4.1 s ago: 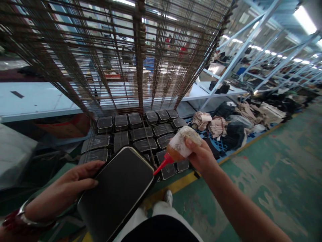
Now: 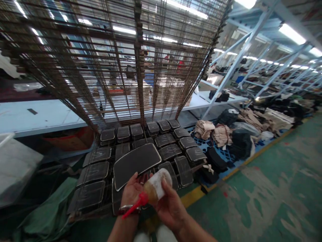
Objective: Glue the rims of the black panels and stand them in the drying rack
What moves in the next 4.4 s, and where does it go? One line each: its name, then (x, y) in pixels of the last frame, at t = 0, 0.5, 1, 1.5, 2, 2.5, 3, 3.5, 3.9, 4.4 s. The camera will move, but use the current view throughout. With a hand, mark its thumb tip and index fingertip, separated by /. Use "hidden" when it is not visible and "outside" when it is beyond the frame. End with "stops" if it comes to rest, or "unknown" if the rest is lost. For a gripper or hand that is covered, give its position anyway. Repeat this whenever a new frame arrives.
glue squeeze bottle with red nozzle: (154, 188) (159, 180) (156, 181) (186, 147) (185, 150) (183, 153) (176, 163) (171, 178) (171, 187) (167, 176)
black rounded rectangular panel: (130, 170) (141, 169) (129, 185) (126, 194) (128, 193) (128, 192) (127, 191) (125, 189) (123, 188) (131, 182)
right hand: (163, 179)/(157, 176) (165, 170)/(160, 171) (156, 171)/(150, 170) (193, 142)/(190, 140) (191, 145)/(190, 143) (189, 149)/(187, 148) (181, 159)/(180, 156) (177, 176)/(177, 164) (177, 188)/(178, 169) (172, 170)/(169, 167)

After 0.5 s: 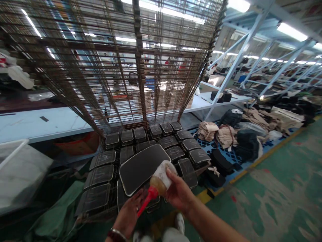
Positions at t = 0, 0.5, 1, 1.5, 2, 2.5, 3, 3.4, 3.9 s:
glue squeeze bottle with red nozzle: (161, 179) (158, 180) (185, 147) (185, 149) (183, 153) (176, 163) (172, 176) (172, 185) (168, 175)
black rounded rectangular panel: (143, 169) (133, 184) (130, 192) (132, 191) (132, 190) (131, 190) (129, 188) (127, 187) (135, 182)
right hand: (166, 170)/(162, 170) (157, 170)/(152, 170) (191, 141)/(189, 139) (190, 145)/(190, 143) (188, 148)/(187, 147) (181, 158)/(181, 156) (178, 174)/(178, 163) (177, 185)/(178, 168) (172, 168)/(170, 167)

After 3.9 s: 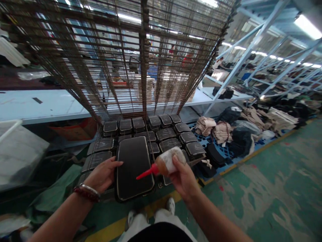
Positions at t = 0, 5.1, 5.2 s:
glue squeeze bottle with red nozzle: (168, 163) hidden (138, 145)
black rounded rectangular panel: hidden outside (15, 212)
left hand: (125, 164)/(126, 157) outside outside

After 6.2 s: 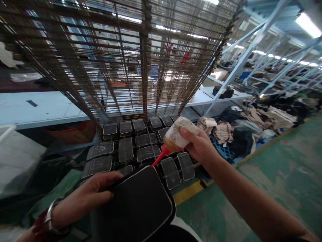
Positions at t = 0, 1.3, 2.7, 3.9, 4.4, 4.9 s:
glue squeeze bottle with red nozzle: (178, 136) (186, 152) (181, 165) (186, 158) (180, 168) (187, 161)
black rounded rectangular panel: (135, 207) (125, 202) (128, 195) (135, 173) (137, 168) (136, 169)
left hand: (115, 198)/(132, 183) (109, 186)/(119, 174) (123, 181)/(122, 167) (122, 178)/(118, 173) (122, 174)/(120, 169) (123, 176)/(121, 170)
right hand: (182, 129)/(180, 129) (190, 147)/(187, 141) (186, 160)/(185, 155) (191, 155)/(192, 150) (185, 165)/(186, 157) (191, 160)/(193, 152)

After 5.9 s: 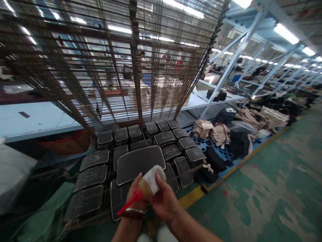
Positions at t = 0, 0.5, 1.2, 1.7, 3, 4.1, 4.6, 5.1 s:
glue squeeze bottle with red nozzle: (149, 184) (160, 173) (180, 141) (180, 144) (171, 172) (172, 160) (166, 152) (174, 153)
black rounded rectangular panel: (140, 164) (134, 170) (121, 186) (122, 188) (123, 192) (123, 189) (138, 185) (143, 181)
left hand: (146, 173)/(154, 175) (105, 172)/(111, 169) (104, 186)/(114, 161) (110, 186)/(116, 168) (119, 182)/(124, 171) (119, 181)/(122, 171) (132, 183)/(135, 174) (137, 178)/(138, 169)
right hand: (157, 175)/(153, 174) (161, 161)/(156, 162) (186, 136)/(184, 133) (185, 138)/(184, 137) (177, 170)/(177, 161) (176, 160)/(180, 152) (169, 149)/(171, 146) (175, 152)/(178, 148)

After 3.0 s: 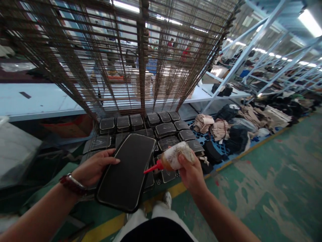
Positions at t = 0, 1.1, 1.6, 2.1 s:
glue squeeze bottle with red nozzle: (174, 157) (175, 147) (169, 140) (177, 141)
black rounded rectangular panel: (127, 171) (127, 169) (141, 167) (145, 164)
left hand: (124, 162)/(128, 153) (124, 161)/(126, 154) (135, 165)/(138, 157) (140, 160)/(141, 153)
right hand: (180, 155)/(180, 148) (179, 146)/(183, 140) (173, 136)/(174, 134) (179, 140)/(181, 136)

